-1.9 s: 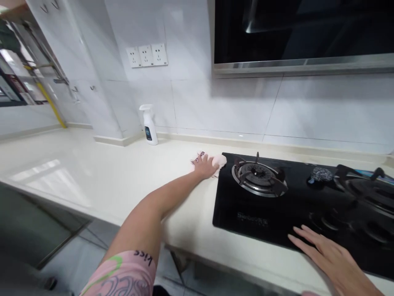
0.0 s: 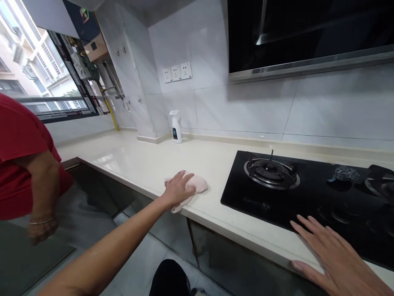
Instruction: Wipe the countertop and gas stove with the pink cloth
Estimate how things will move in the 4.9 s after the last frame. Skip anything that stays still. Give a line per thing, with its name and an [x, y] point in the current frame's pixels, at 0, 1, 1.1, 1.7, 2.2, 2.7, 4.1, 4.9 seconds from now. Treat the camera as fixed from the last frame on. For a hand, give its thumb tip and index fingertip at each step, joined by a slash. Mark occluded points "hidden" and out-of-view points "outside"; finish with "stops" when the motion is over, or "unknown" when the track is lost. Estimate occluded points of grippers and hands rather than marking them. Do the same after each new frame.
pink cloth: [188, 187] [229, 150] [236, 153] [235, 160] [232, 179] [256, 202] [177, 187] [300, 257]
left hand: [192, 187]/[192, 174] [233, 147]/[227, 141] [242, 147]/[237, 141] [242, 160]/[242, 155] [239, 182]/[239, 172] [280, 214]/[279, 203] [177, 192]/[173, 185] [323, 294]/[315, 244]
right hand: [295, 265]/[290, 225] [291, 259]/[286, 222] [292, 261]/[285, 222] [291, 258]/[288, 223] [290, 252]/[288, 221] [295, 242]/[293, 216] [313, 235]/[302, 224] [335, 230]/[308, 223]

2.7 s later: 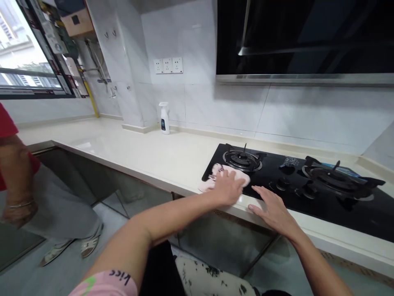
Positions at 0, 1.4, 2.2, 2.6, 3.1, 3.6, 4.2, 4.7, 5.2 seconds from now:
pink cloth: [228, 180] [164, 170] [252, 213] [237, 211] [143, 177] [193, 196] [235, 209] [214, 201] [270, 217]
left hand: [243, 187]/[244, 180] [164, 174]/[161, 169] [262, 232]/[262, 203] [234, 220]/[243, 205] [144, 186]/[148, 168] [188, 206]/[195, 185] [242, 230]/[250, 201] [199, 171]/[198, 167] [199, 172]/[197, 170]
right hand: [251, 204]/[252, 189] [261, 198]/[257, 193] [274, 193]/[261, 193] [272, 196]/[263, 195] [268, 199]/[261, 196] [265, 196]/[257, 194] [242, 210]/[245, 192] [200, 204]/[209, 186] [281, 210]/[281, 204]

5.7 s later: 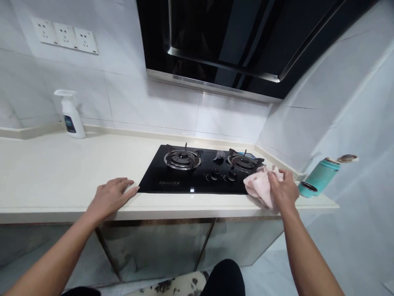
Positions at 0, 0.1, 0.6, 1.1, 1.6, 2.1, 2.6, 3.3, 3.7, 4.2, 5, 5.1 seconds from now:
pink cloth: [263, 186] [260, 181] [243, 186] [198, 179] [212, 172] [221, 168] [204, 169] [157, 179] [151, 198] [252, 197] [194, 203] [175, 205]
left hand: [135, 188]/[133, 185] [135, 189]/[133, 185] [138, 189]/[136, 186] [137, 190]/[136, 187] [137, 191]/[136, 187] [137, 191]/[136, 187] [138, 190]/[137, 187] [132, 185]/[135, 184] [125, 180]/[128, 182] [133, 185]/[132, 185] stops
right hand: [268, 173]/[276, 173] [260, 170]/[269, 168] [235, 188]/[239, 187] [200, 172]/[200, 173] unknown

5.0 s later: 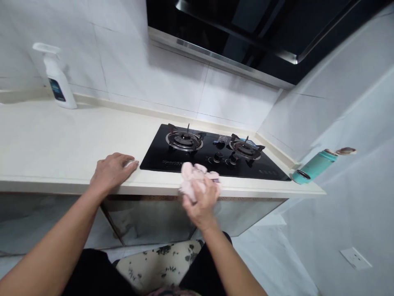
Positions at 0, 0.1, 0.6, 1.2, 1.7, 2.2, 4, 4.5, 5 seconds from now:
pink cloth: [197, 182] [178, 183] [210, 188] [222, 182] [230, 177] [256, 187] [268, 204] [265, 202] [300, 195]
right hand: [186, 196]/[192, 182] [165, 202]/[169, 185] [215, 188]/[217, 181] unknown

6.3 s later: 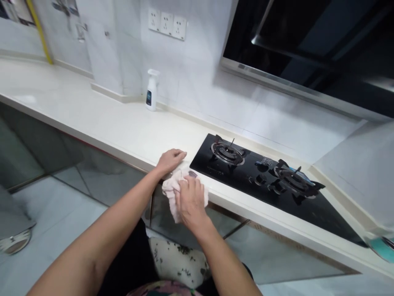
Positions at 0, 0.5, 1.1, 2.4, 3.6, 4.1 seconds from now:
pink cloth: [182, 190] [216, 173] [216, 171] [209, 172] [114, 141] [177, 137]
left hand: [185, 153]/[185, 158] [185, 155]/[186, 157] [189, 156]/[188, 159] [231, 183]/[221, 167] [140, 135]/[130, 134] [190, 132]/[187, 134]
right hand: [176, 189]/[177, 184] [234, 156]/[233, 156] [220, 174]/[222, 169] [238, 186]/[235, 181] [236, 193]/[236, 184] unknown

